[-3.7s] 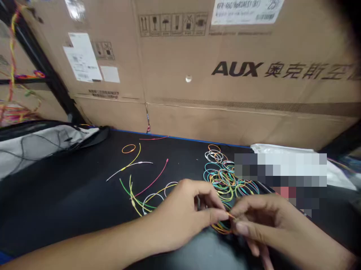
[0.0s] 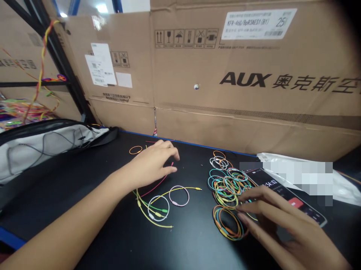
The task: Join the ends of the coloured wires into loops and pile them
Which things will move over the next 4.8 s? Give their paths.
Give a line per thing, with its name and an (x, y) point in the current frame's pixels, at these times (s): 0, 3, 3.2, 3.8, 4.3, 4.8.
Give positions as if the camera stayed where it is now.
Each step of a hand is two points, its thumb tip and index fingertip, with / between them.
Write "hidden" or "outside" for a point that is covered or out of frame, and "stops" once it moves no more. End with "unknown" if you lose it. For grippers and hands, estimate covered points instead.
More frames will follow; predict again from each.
pale pink wire loop: (179, 196) (190, 167) (190, 159) (188, 172) (187, 172) (189, 175)
left hand: (178, 170)/(178, 164) (183, 161)/(185, 161) (183, 161)/(183, 156) (183, 162)/(186, 160) stops
right hand: (241, 219)/(234, 214) (250, 217)/(243, 209) (252, 219)/(243, 210) unknown

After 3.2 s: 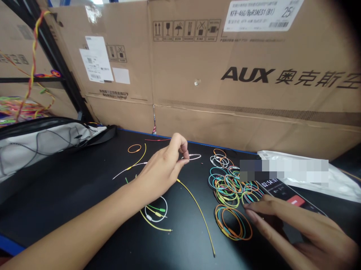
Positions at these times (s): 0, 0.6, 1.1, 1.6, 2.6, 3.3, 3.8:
pale pink wire loop: (191, 157) (189, 171) (188, 171) (190, 174) (192, 156) (191, 177) (192, 163)
left hand: (183, 159)/(184, 155) (183, 160)/(186, 158) (184, 161)/(186, 160) (184, 162)/(187, 161) (186, 165)/(186, 163) stops

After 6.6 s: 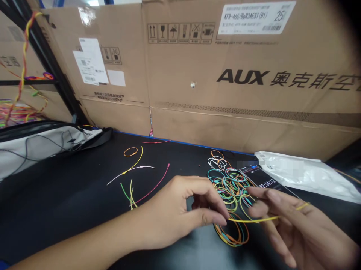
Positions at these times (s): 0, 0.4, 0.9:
yellow wire: (263, 220) (253, 189) (232, 195)
left hand: (236, 229)/(231, 225) (235, 221)/(228, 205) (234, 212)/(235, 205)
right hand: (268, 192)/(252, 190) (274, 184)/(265, 170) (264, 198)/(250, 171)

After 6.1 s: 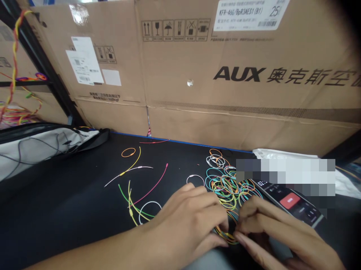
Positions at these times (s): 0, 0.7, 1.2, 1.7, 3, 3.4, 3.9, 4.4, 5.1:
magenta wire: (155, 187) (155, 187) (155, 187) (155, 187) (155, 187) (155, 187) (161, 170) (168, 176) (258, 214)
pile of coloured wire loops: (227, 185) (227, 193) (219, 188) (221, 204) (205, 184) (225, 184) stops
left hand: (229, 249)/(223, 233) (230, 254)/(228, 219) (205, 224)/(219, 189) (218, 235)/(215, 229) (130, 234)/(141, 208) (122, 221)/(135, 214) (139, 188)/(157, 183) (149, 183)/(162, 178) (204, 202)/(210, 216)

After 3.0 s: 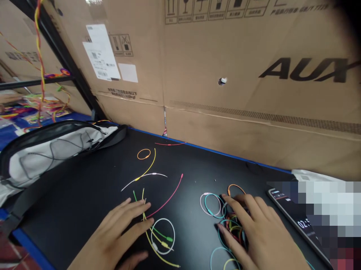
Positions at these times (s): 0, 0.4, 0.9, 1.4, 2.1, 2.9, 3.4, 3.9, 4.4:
magenta wire: (170, 199) (170, 199) (176, 182) (184, 193) outside hidden outside outside outside
pile of coloured wire loops: (234, 232) (265, 250) stops
left hand: (143, 248)/(154, 224) (136, 234)/(149, 229) (153, 202)/(171, 196) (163, 201)/(177, 195) (232, 262)/outside outside outside outside outside
right hand: (221, 224)/(220, 202) (222, 223)/(222, 203) (222, 220)/(223, 201) (222, 219)/(223, 201) outside/(254, 247) outside outside outside outside

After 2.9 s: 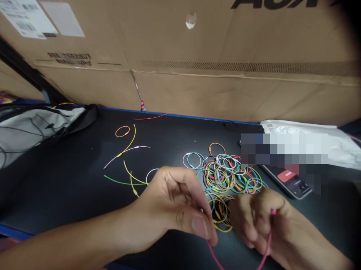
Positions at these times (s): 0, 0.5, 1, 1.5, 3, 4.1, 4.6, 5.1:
magenta wire: (257, 266) (239, 259) (229, 232) (233, 229) (236, 246) (230, 241) (224, 235) (229, 227)
left hand: (212, 228)/(201, 210) (240, 239)/(221, 237) (233, 231)/(217, 230) (241, 254)/(214, 228) (245, 267)/(225, 250) (241, 256)/(217, 243) (232, 253)/(213, 245) (234, 234)/(225, 236)
right hand: (282, 221)/(266, 232) (251, 189)/(236, 206) (241, 198)/(233, 224) (228, 236)/(232, 264) (234, 255)/outside (228, 250)/outside (225, 236)/(221, 248) (232, 230)/(225, 231)

